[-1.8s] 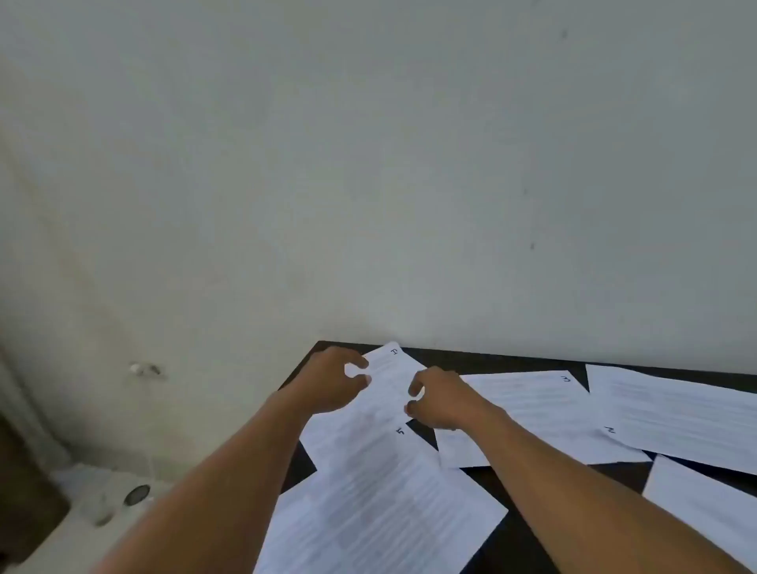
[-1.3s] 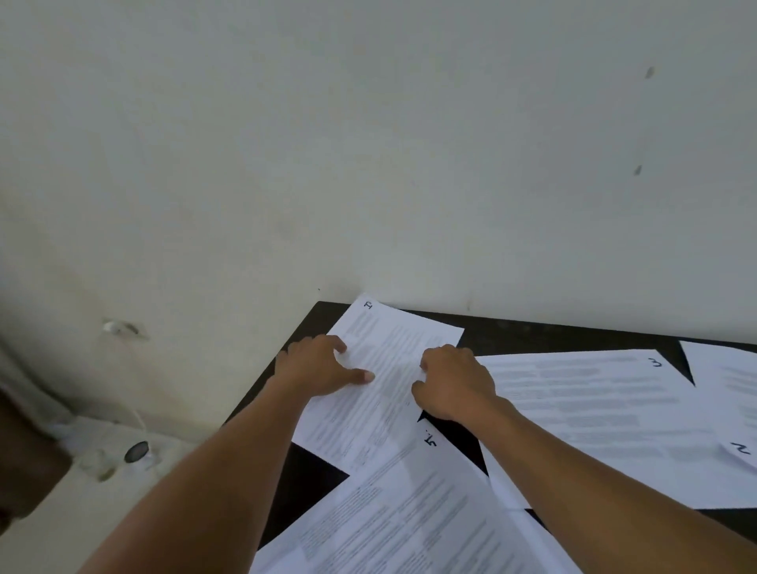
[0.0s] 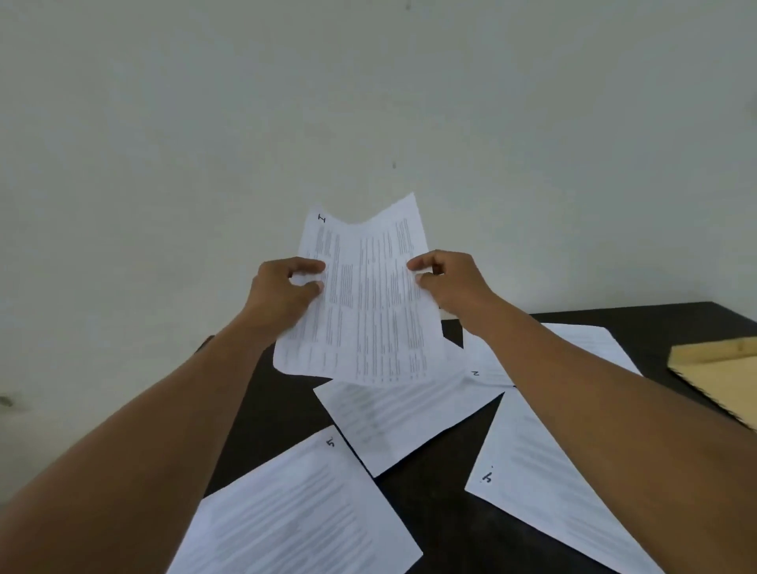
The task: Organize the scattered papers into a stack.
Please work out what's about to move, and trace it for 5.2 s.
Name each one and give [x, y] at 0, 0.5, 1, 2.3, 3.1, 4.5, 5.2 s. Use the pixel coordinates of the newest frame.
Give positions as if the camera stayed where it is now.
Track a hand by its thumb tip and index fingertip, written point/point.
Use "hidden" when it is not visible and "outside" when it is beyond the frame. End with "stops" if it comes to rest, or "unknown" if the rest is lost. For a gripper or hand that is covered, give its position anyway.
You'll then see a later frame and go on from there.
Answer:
printed paper sheet marked 1: [362, 298] [453, 341] [457, 349] [497, 380] [365, 353] [381, 388] [407, 360]
printed paper sheet marked 2: [568, 349] [560, 356] [551, 403] [439, 327] hidden hidden hidden
printed paper sheet marked 3: [402, 412] [402, 412] [402, 412] [402, 412] [407, 417] [410, 453] [477, 394]
left hand: [319, 279]/[322, 265] [412, 338]/[415, 328] [421, 353]/[422, 343] [462, 366]/[456, 356] [326, 351]/[332, 337] [339, 384]/[343, 368] [380, 378]/[377, 353]
right hand: [421, 277]/[411, 268] [556, 376]/[541, 370] [543, 375]/[550, 361] [529, 363]/[540, 360] [454, 371]/[461, 376] [461, 386]/[448, 363] [467, 343]/[456, 333]

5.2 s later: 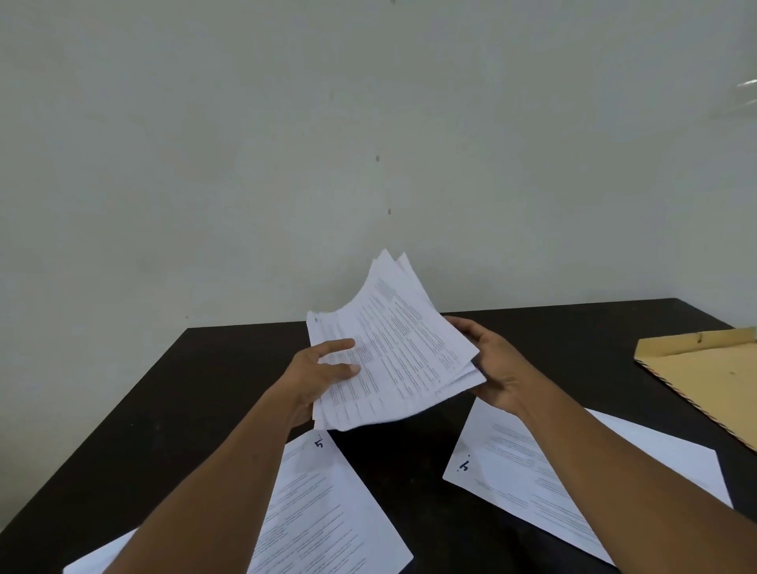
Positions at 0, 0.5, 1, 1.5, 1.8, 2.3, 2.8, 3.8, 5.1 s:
printed paper sheet marked 1: [388, 352] [442, 368] [453, 371] [460, 379] [440, 372] [261, 370] [248, 387] [355, 434] [443, 333]
printed paper sheet marked 4: [562, 479] [562, 479] [591, 506] [586, 408] [548, 414] hidden hidden hidden hidden
printed paper sheet marked 5: [313, 521] [313, 521] [313, 521] [313, 521] [313, 521] [313, 521] [317, 520] [423, 532] hidden
left hand: [361, 370]/[359, 345] [426, 379]/[424, 355] [436, 386]/[438, 364] [443, 390]/[444, 370] [423, 379]/[421, 358] [204, 425]/[213, 395] [176, 462]/[183, 426] [311, 453]/[314, 429] [413, 339]/[414, 308]
right hand: [447, 335]/[436, 326] [551, 370]/[545, 367] [576, 439]/[571, 428] [550, 366]/[544, 349] [522, 347]/[509, 335] [375, 397]/[370, 405] [371, 508]/[379, 470] [436, 412]/[425, 394] [520, 350]/[505, 342]

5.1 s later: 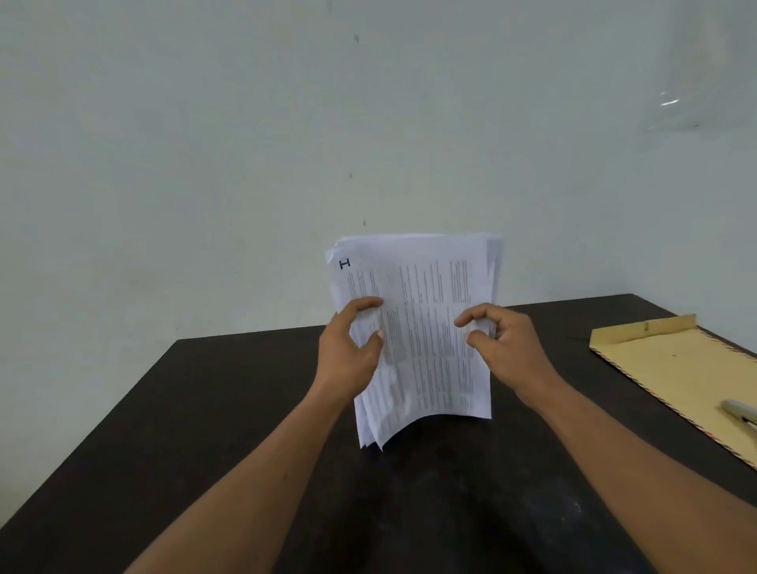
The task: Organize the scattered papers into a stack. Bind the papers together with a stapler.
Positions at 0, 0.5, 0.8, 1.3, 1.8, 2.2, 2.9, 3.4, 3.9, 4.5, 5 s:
printed paper sheet marked 1: [416, 331] [436, 350] [447, 336] [455, 342] [445, 325] [437, 359] [366, 454] [363, 433] stops
grey and yellow stapler: [742, 413] [742, 413] [742, 413] [742, 413] [742, 413] [742, 413] [742, 413] [742, 413] [742, 413] [742, 413] [511, 405]
brown envelope with striped edges: [688, 379] [688, 379] [688, 379] [688, 379] [688, 379] [688, 379] [688, 379] [688, 379] outside [552, 392] [513, 386]
left hand: [380, 330]/[379, 302] [397, 336]/[393, 322] [410, 346]/[407, 328] [417, 352]/[420, 339] [414, 346]/[405, 323] [398, 368]/[398, 354] [325, 449]/[323, 428] [605, 409]/[589, 383] [711, 451]/[687, 431] [485, 427]/[476, 413] [452, 399]/[444, 390]
right hand: [472, 335]/[457, 328] [490, 341]/[478, 336] [495, 356]/[483, 350] [506, 364]/[493, 362] [503, 345]/[497, 329] [496, 358]/[481, 348] [412, 441]/[400, 419] [659, 421]/[655, 405] outside [543, 431]/[538, 413] [497, 382]/[527, 381]

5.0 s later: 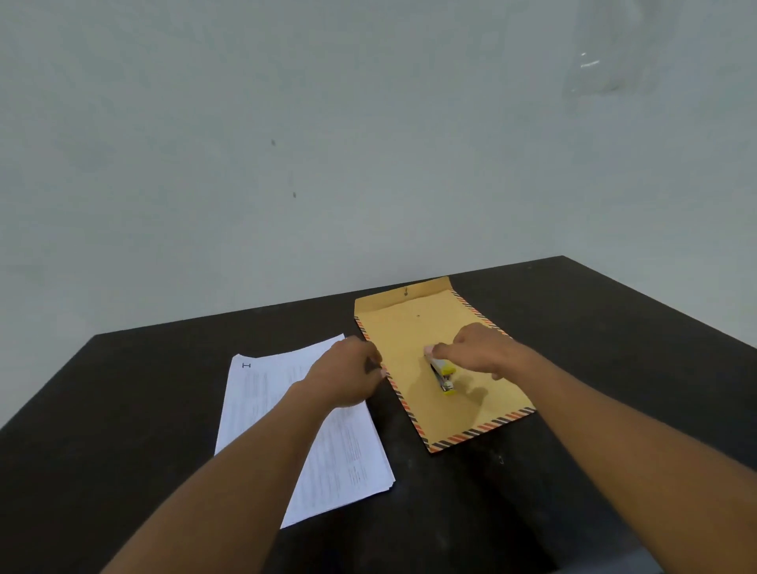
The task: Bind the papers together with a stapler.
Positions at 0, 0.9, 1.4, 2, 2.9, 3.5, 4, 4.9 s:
printed paper sheet marked 1: [302, 432] [303, 430] [304, 439] [236, 321] [248, 340] [258, 408] [254, 420] [261, 430]
grey and yellow stapler: [440, 370] [356, 375] [331, 382] stops
left hand: [385, 370]/[379, 362] [269, 402]/[250, 386] [252, 401]/[248, 377] [190, 289]/[197, 272] [198, 295]/[184, 273] [201, 306]/[206, 292] [189, 312]/[197, 307] [199, 322]/[198, 310]
right hand: [428, 349]/[459, 346] [369, 382]/[385, 360] [327, 381]/[339, 377] [298, 267]/[282, 264] [311, 293]/[291, 287] [268, 281]/[263, 266] [255, 305]/[227, 293] [254, 313]/[236, 309]

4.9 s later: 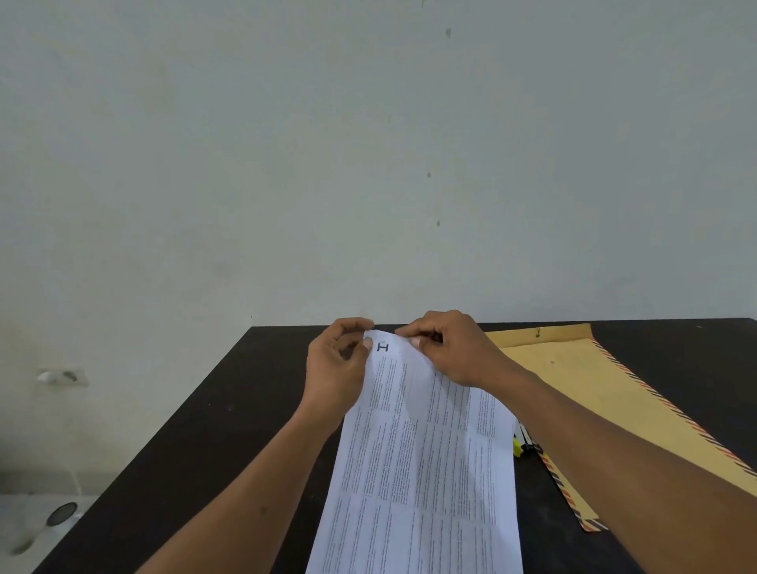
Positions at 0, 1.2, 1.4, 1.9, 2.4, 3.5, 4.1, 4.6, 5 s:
printed paper sheet marked 1: [420, 456] [426, 487] [424, 485] [424, 460] [414, 458] [409, 460] [395, 484] [434, 468] [434, 468]
grey and yellow stapler: [524, 443] [524, 443] [526, 433] [496, 333] [419, 309] [419, 317] [463, 415] [484, 433] [484, 433]
brown envelope with striped edges: [609, 414] [609, 414] [609, 414] [609, 414] [609, 414] [609, 414] [609, 414] [641, 401] [629, 428]
left hand: [368, 338]/[370, 327] [376, 376]/[382, 359] [381, 377]/[376, 347] [379, 358]/[379, 355] [381, 351]/[385, 349] [379, 348]/[380, 343] [351, 398]/[340, 379] [444, 380]/[438, 356] [563, 417]/[555, 399]
right hand: [414, 337]/[397, 331] [496, 375]/[514, 388] [487, 423]/[521, 417] [493, 308]/[494, 316] [422, 289]/[425, 309] [428, 288]/[430, 310] [453, 405]/[475, 404] [578, 410]/[594, 412] [657, 454]/[640, 442]

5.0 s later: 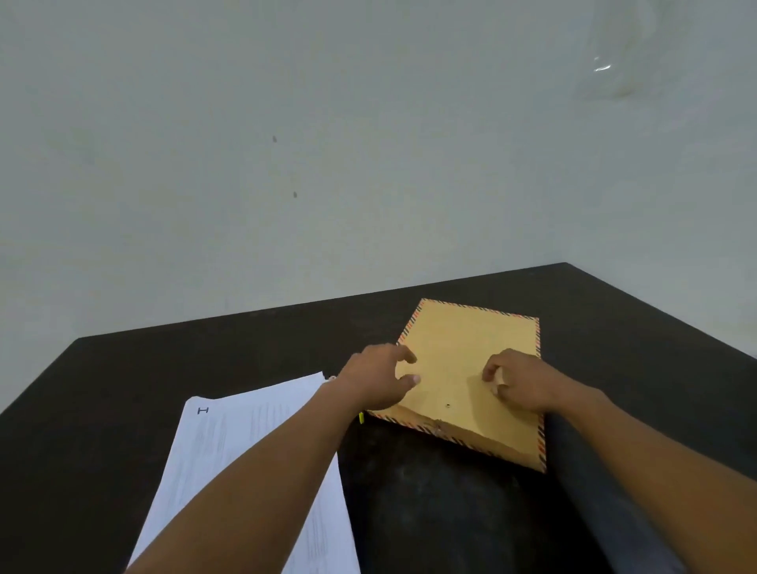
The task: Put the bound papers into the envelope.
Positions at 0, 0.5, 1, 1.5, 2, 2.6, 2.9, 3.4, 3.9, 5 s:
printed paper sheet marked 1: [242, 462] [242, 462] [242, 462] outside [115, 418] [191, 388] [316, 325] [404, 318] [429, 323] outside
brown envelope with striped edges: [464, 376] [442, 378] [445, 414] [445, 414] [445, 414] [445, 414] [445, 414] [445, 414] [445, 414] [470, 400]
left hand: [418, 376]/[414, 359] [442, 444]/[441, 413] [277, 401]/[268, 401] [171, 483]/[160, 484] [143, 367]/[143, 345] [202, 362]/[196, 344] [298, 315]/[296, 301] [356, 329]/[351, 323] [377, 330]/[378, 330] [450, 434]/[474, 411]
right hand: [495, 391]/[483, 383] [497, 382]/[470, 362] [331, 394]/[330, 402] [289, 459]/[296, 464] [285, 336]/[267, 331] [328, 354]/[310, 355] [427, 320]/[419, 303] [456, 326]/[445, 303] [472, 335]/[457, 315] outside

